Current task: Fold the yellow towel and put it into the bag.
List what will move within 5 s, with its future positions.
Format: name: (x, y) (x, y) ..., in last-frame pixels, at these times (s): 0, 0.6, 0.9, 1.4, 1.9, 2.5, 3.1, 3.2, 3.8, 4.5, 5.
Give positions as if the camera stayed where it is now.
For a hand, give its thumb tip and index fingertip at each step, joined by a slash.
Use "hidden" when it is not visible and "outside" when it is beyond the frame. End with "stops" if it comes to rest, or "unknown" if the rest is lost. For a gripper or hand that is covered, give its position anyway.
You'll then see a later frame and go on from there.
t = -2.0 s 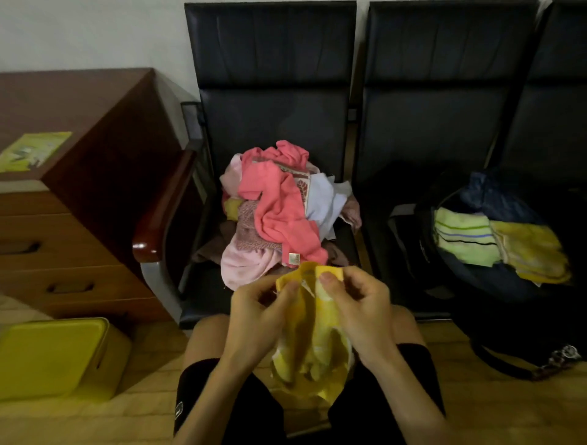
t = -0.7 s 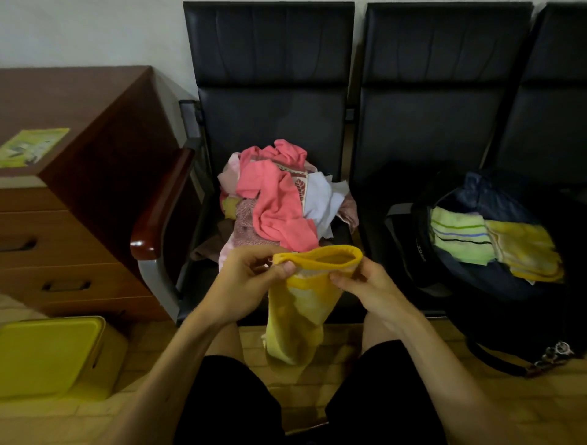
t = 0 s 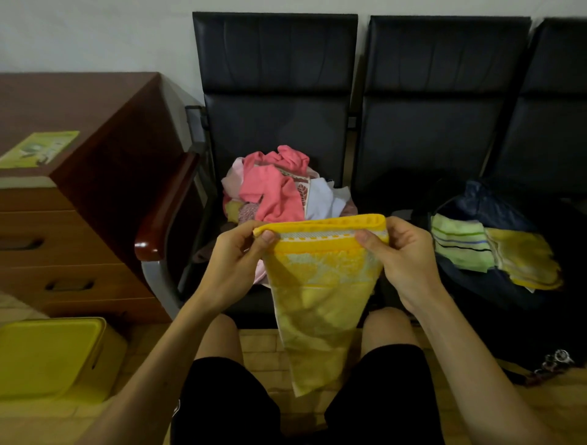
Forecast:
yellow towel: (319, 294) (326, 283) (298, 281) (341, 291) (338, 292) (308, 299) (295, 256) (300, 253) (309, 276) stops
left hand: (273, 228)/(282, 237) (296, 203)/(306, 212) (268, 186)/(280, 199) (257, 218)/(281, 229) (288, 249)/(331, 278) (290, 251)/(295, 251) (275, 193)/(276, 186) (270, 191)/(273, 177) (285, 233)/(287, 197) (291, 225)/(261, 227) (290, 210)/(275, 218)
right hand: (359, 232)/(357, 229) (346, 272)/(347, 264) (312, 323)/(306, 314) (370, 248)/(342, 249) (383, 223)/(349, 216) (346, 255)/(334, 251) (351, 199)/(347, 195) (348, 200)/(347, 191) (350, 210)/(370, 188) (357, 215)/(357, 210) (380, 209)/(366, 211)

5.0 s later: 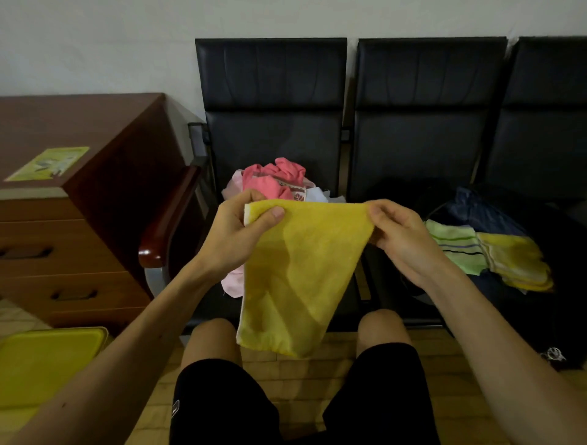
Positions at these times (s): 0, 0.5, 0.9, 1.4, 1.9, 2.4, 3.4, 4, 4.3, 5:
yellow towel: (298, 271) (306, 295) (315, 315) (308, 290) (302, 297) (295, 273) (303, 283) (356, 281) (394, 302) (500, 232)
left hand: (282, 209)/(269, 218) (258, 194)/(249, 201) (240, 244)/(307, 252) (282, 256)/(289, 256) (280, 246)/(269, 246) (272, 268)/(271, 228) (294, 262)/(283, 248) (325, 259)/(340, 260) (396, 300)/(385, 280) (511, 236)/(514, 217)
right hand: (365, 208)/(353, 211) (322, 281)/(316, 264) (331, 255)/(318, 250) (338, 267)/(325, 267) (332, 266)/(355, 241) (321, 264)/(323, 225) (343, 263)/(350, 259) (387, 284)/(380, 259) (427, 303)/(441, 287) (526, 224)/(529, 222)

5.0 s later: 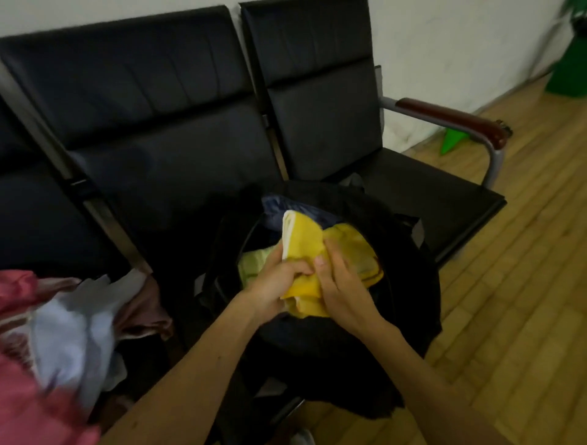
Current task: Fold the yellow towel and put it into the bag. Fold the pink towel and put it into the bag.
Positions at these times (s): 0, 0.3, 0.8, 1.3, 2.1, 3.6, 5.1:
yellow towel: (304, 261) (346, 236) (341, 255) (346, 247) stops
pink towel: (32, 408) (32, 408) (32, 408) (32, 408) (31, 384) outside outside
left hand: (312, 271)/(309, 238) (333, 247)/(328, 240) (326, 262)/(320, 249) (91, 345)/(83, 348) outside/(15, 411) unknown
right hand: (317, 252)/(327, 235) (317, 242)/(328, 223) (315, 250)/(332, 234) (146, 362)/(150, 335) outside unknown

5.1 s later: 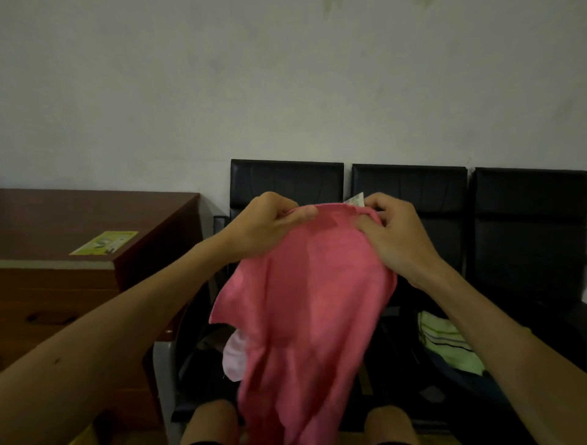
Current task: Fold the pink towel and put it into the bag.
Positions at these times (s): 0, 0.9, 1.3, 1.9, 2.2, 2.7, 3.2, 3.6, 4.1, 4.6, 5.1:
pink towel: (307, 312) (338, 345) (297, 346) (303, 357) (297, 364) (294, 371) (290, 378) (287, 371) (286, 378) (284, 362) (294, 337)
left hand: (319, 207)/(281, 225) (250, 289)/(254, 291) (233, 261)/(242, 276) (233, 301)/(240, 305) (244, 325)/(250, 332) (279, 339)/(282, 351) (298, 350)/(305, 347) (314, 363)/(309, 343) (302, 341)/(311, 339) (290, 319)/(300, 320) (269, 301)/(273, 301)
right hand: (352, 217)/(354, 222) (400, 254)/(397, 248) (401, 319)/(391, 318) (381, 306)/(373, 308) (364, 335)/(358, 334) (328, 349)/(324, 345) (304, 352)/(300, 346) (319, 329)/(295, 337) (312, 358)/(318, 329) (294, 368)/(294, 334) (319, 323)/(322, 312)

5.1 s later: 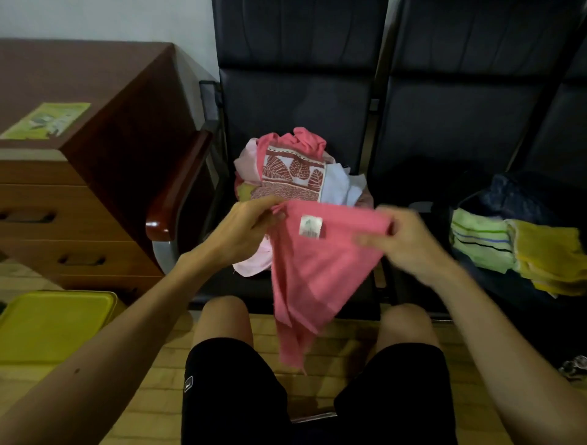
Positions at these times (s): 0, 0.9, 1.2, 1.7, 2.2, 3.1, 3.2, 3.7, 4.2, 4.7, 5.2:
pink towel: (319, 261) (326, 253) (319, 263) (310, 255) (327, 279) (313, 288) (306, 290) (328, 278) (325, 279) (310, 252) (313, 252)
left hand: (282, 210)/(287, 208) (293, 182)/(303, 187) (306, 180)/(319, 183) (294, 178)/(310, 181) (268, 193)/(284, 205) (307, 253)/(321, 252) (302, 239)/(314, 242) (289, 233)/(298, 240) (310, 258)/(310, 234) (285, 190)/(284, 196) (276, 185)/(280, 183)
right hand: (350, 240)/(356, 227) (383, 199)/(370, 202) (353, 251)/(348, 226) (327, 292)/(329, 277) (376, 256)/(344, 244) (365, 225)/(329, 242) (339, 254)/(300, 285) (367, 241)/(353, 243) (363, 223)/(363, 227) (364, 217)/(362, 200) (374, 206)/(378, 194)

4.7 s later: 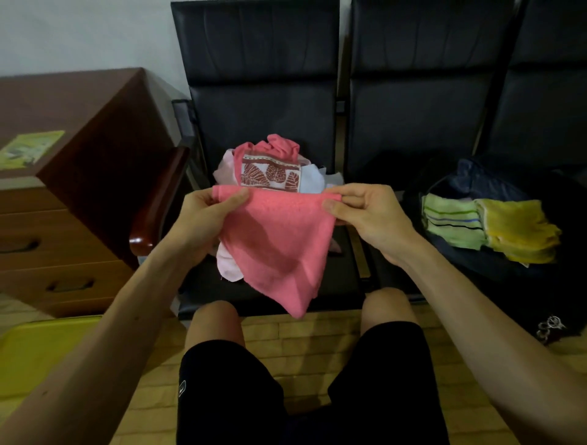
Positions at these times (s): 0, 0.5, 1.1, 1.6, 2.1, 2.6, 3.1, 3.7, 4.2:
pink towel: (279, 243) (281, 243) (293, 242) (293, 260) (289, 250) (302, 281) (312, 274) (297, 224) (301, 227)
left hand: (249, 188)/(251, 194) (240, 185)/(244, 183) (249, 194)/(249, 186) (279, 177)/(287, 170) (266, 174)/(268, 156) (266, 232)/(282, 237) (280, 249)/(287, 242) (258, 187)/(260, 165) (262, 201)/(264, 187)
right hand: (323, 204)/(321, 189) (331, 194)/(334, 183) (349, 190)/(346, 188) (353, 230)/(344, 236) (308, 285)/(292, 282) (323, 245)/(308, 242) (330, 236)/(316, 234) (326, 206)/(330, 163) (335, 197)/(342, 196)

